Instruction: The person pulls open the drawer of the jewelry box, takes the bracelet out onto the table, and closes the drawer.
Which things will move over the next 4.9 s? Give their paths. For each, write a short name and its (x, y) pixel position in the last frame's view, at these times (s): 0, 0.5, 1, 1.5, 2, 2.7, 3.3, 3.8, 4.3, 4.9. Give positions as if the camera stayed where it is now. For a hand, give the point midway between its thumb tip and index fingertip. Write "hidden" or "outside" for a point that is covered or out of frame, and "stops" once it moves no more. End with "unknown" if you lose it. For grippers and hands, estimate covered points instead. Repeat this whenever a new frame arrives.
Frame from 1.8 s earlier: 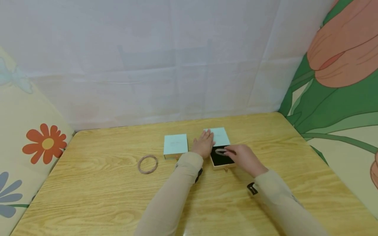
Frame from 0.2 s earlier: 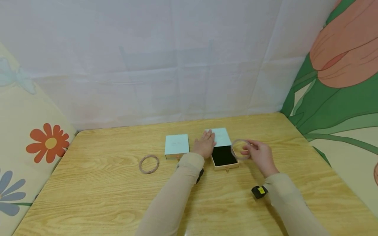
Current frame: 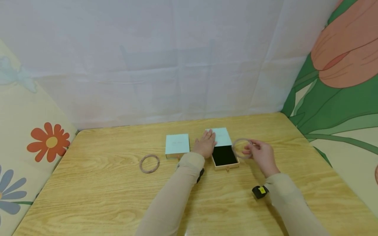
right hand: (252, 143) (255, 141) (254, 143) (256, 144) (254, 146) (255, 150) (255, 152) (255, 153) (257, 152) (254, 153)

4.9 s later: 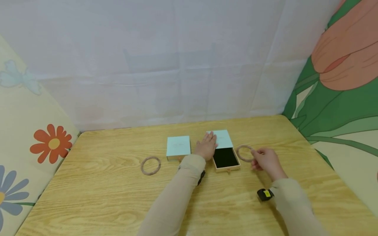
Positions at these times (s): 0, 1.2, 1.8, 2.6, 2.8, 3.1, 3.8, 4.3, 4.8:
right hand: (255, 155) (245, 165) (239, 172) (231, 177) stops

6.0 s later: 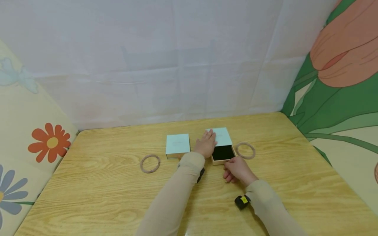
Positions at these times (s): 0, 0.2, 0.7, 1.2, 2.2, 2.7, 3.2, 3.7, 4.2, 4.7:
right hand: (226, 170) (227, 169) (226, 168) (226, 167) (226, 165) (225, 164) (225, 163) stops

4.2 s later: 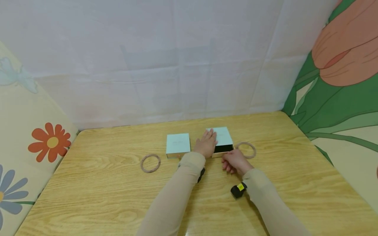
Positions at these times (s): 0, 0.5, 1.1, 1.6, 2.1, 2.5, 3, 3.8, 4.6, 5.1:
right hand: (225, 161) (225, 161) (224, 160) (224, 159) (224, 159) (224, 158) (224, 157) (223, 155) stops

